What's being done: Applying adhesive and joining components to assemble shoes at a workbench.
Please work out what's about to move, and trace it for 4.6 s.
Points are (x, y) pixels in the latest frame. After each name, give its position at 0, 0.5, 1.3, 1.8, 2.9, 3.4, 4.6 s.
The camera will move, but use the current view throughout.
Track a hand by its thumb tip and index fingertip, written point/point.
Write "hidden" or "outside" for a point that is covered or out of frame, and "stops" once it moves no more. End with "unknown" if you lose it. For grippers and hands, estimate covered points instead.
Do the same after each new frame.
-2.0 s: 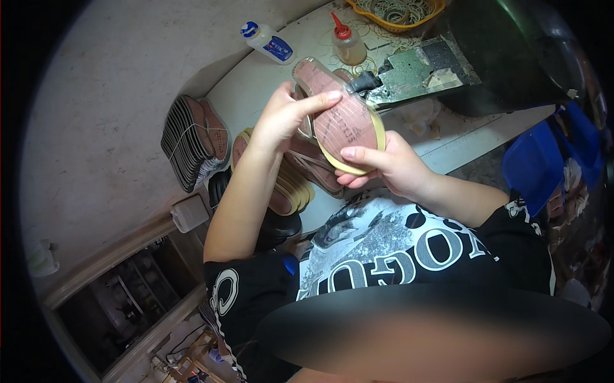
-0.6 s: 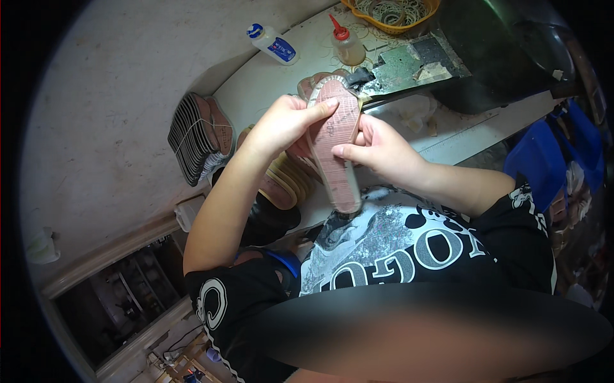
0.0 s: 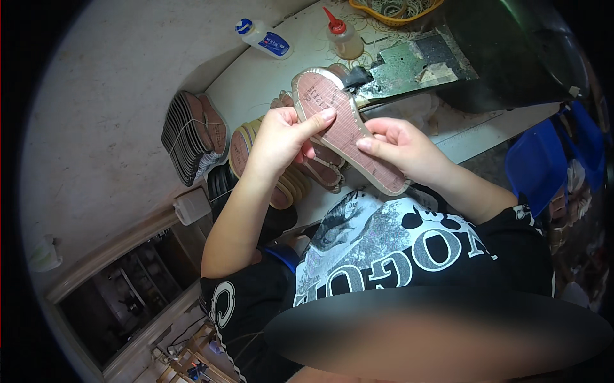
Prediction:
pink insole with gold edging: (345, 132) (311, 116) (316, 179) stops
pink insole with gold edging: (243, 153) (243, 153) (236, 164) (321, 156) (343, 123) (334, 102) (303, 134)
left hand: (334, 112)/(320, 132) (284, 85)/(289, 104) (262, 171)/(213, 165) (281, 118)/(303, 102) (304, 84)/(307, 81) (292, 64)/(305, 66) (325, 103)/(314, 109)
right hand: (361, 141)/(348, 144) (349, 140)/(345, 153) (345, 193)/(358, 183) (355, 155)/(328, 152) (371, 112)/(356, 132) (365, 137)/(351, 154) (348, 92)/(331, 108)

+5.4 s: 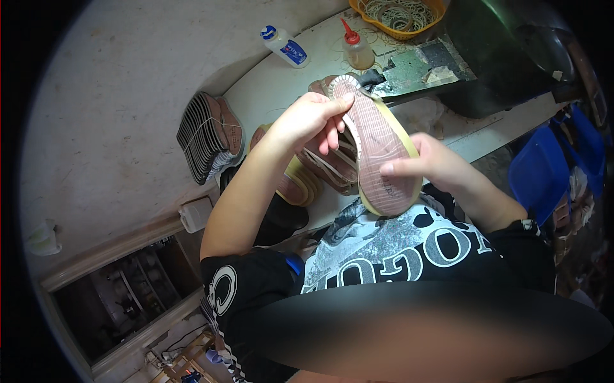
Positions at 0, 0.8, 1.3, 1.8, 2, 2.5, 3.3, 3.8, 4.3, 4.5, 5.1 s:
pink insole with gold edging: (374, 146) (345, 106) (338, 94) (322, 122) (339, 142) (370, 137) (320, 139) (321, 131) (328, 137) (337, 140) (329, 147)
left hand: (353, 96)/(344, 126) (349, 99)/(338, 90) (342, 95)/(343, 69) (340, 105)/(322, 114) (347, 111)/(333, 129) (351, 119)/(339, 141) (310, 107)/(328, 102) (351, 140)/(352, 127) (343, 141)/(348, 132) (349, 145)/(355, 133) (322, 131)/(304, 112)
right hand: (386, 169)/(374, 162) (359, 133)/(351, 139) (358, 115)/(346, 128) (363, 102)/(347, 116) (354, 120)/(344, 127) (366, 121)/(354, 125) (360, 167)/(356, 173) (367, 134)/(371, 127) (363, 133)/(370, 139) (368, 137)/(379, 142) (406, 170)/(399, 152)

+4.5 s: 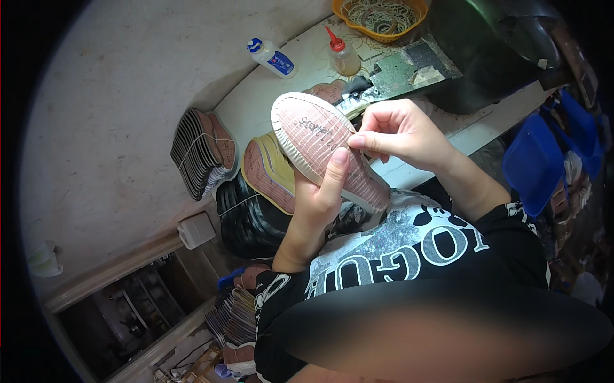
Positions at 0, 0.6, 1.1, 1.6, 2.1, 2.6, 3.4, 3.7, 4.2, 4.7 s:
pink insole with gold edging: (326, 150) (320, 157) (345, 147) (342, 114) (309, 137) (308, 161) (275, 184) stops
pink insole with gold edging: (268, 178) (268, 178) (268, 178) (268, 178) (268, 178) (220, 199) (333, 163) (350, 164) (337, 161) (341, 138)
left hand: (340, 152)/(344, 140) (312, 140)/(293, 123) (330, 123)/(316, 118) (322, 78)/(322, 86) (279, 163)/(245, 165) (244, 185)/(204, 193) (313, 145)/(320, 115) (342, 158)/(329, 120) (340, 159)/(308, 137) (313, 96)/(311, 89)
right hand: (357, 143)/(369, 147) (398, 173)/(389, 156) (374, 186)/(376, 200) (362, 127)/(364, 144) (347, 118)/(381, 141) (336, 190)/(364, 184) (378, 159)/(338, 167) (365, 200)/(347, 181) (369, 184)/(374, 182) (367, 112)/(357, 123)

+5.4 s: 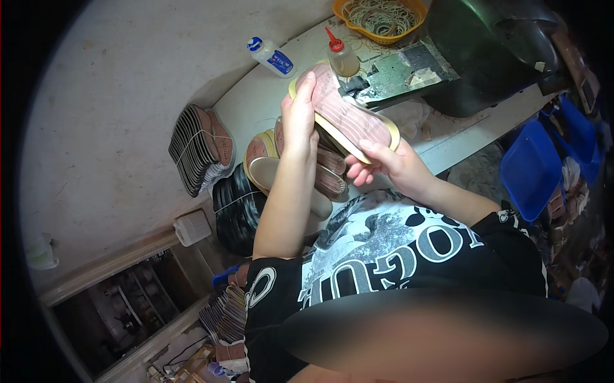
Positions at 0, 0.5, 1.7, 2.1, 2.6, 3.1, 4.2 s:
pink insole with gold edging: (342, 115) (327, 102) (312, 154) (332, 156) (356, 139) (338, 121) (325, 109)
left hand: (310, 76)/(317, 74) (323, 95)/(315, 68) (333, 126)/(330, 133) (338, 118)/(336, 137) (340, 102)/(322, 133) (334, 105)/(324, 94) (319, 107)/(305, 96)
right hand: (365, 145)/(351, 153) (343, 114)/(325, 131) (347, 109)/(339, 131) (347, 108)/(339, 127) (363, 165)/(355, 158) (344, 129)/(335, 127) (345, 122)/(332, 128)

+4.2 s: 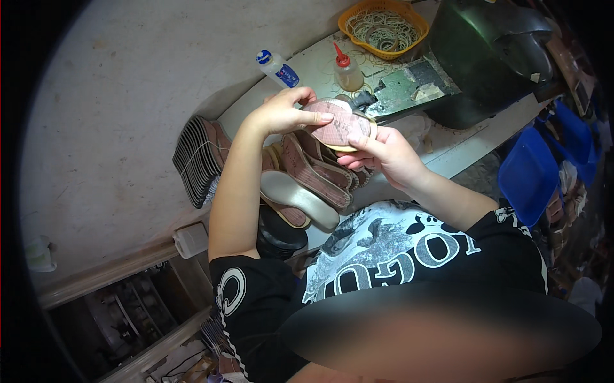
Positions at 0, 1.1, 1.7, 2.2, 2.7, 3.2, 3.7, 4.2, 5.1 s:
pink insole with gold edging: (299, 198) (299, 198) (299, 198) (299, 198) (297, 199) (318, 161) (316, 187) (329, 193) (329, 193)
pink insole with gold edging: (334, 123) (333, 163) (360, 147) (340, 135) (314, 172) (296, 162) stops
pink insole with yellow edging: (290, 214) (290, 214) (290, 214) (290, 214) (290, 214) (290, 214) (274, 188) (241, 185) (353, 178)
left hand: (327, 121)/(312, 110) (339, 134)/(334, 155) (346, 133)/(340, 160) (311, 130)/(311, 161) (281, 199)/(265, 195) (288, 167)/(291, 172) (278, 190)/(257, 191) (271, 196)/(227, 200) (343, 166)/(335, 134)
right hand: (353, 135)/(341, 141) (337, 164)/(334, 161) (374, 162)/(376, 170) (367, 171)/(369, 181) (345, 213)/(346, 186) (331, 198)/(321, 176) (337, 202)/(343, 175) (347, 221)/(340, 201) (373, 184)/(337, 157)

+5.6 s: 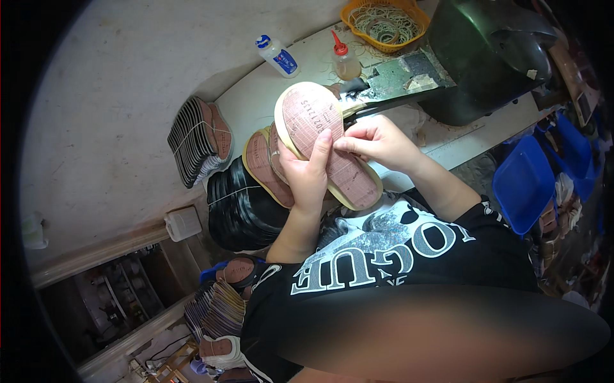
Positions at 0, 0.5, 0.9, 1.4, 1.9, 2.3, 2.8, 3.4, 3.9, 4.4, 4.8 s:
pink insole with yellow edging: (326, 146) (340, 131) (346, 117) (330, 97) (318, 103) (324, 103) (309, 114) (303, 135) (303, 145) (339, 158) (370, 148)
left hand: (326, 133)/(303, 115) (310, 102)/(307, 96) (321, 90)/(320, 85) (318, 82)/(289, 60) (332, 99)/(321, 91) (329, 96)/(316, 92) (323, 103)/(312, 106) (323, 108)/(316, 114) (326, 110)/(318, 118) (341, 114)/(335, 132) (348, 114)/(332, 140)
right hand: (340, 147)/(344, 157) (360, 103)/(345, 119) (369, 146)/(359, 157) (346, 121)/(333, 136) (342, 110)/(329, 122) (344, 108)/(326, 115) (349, 100)/(328, 113) (345, 101)/(330, 113) (343, 102)/(330, 114) (347, 105)/(337, 114) (372, 140)/(362, 146)

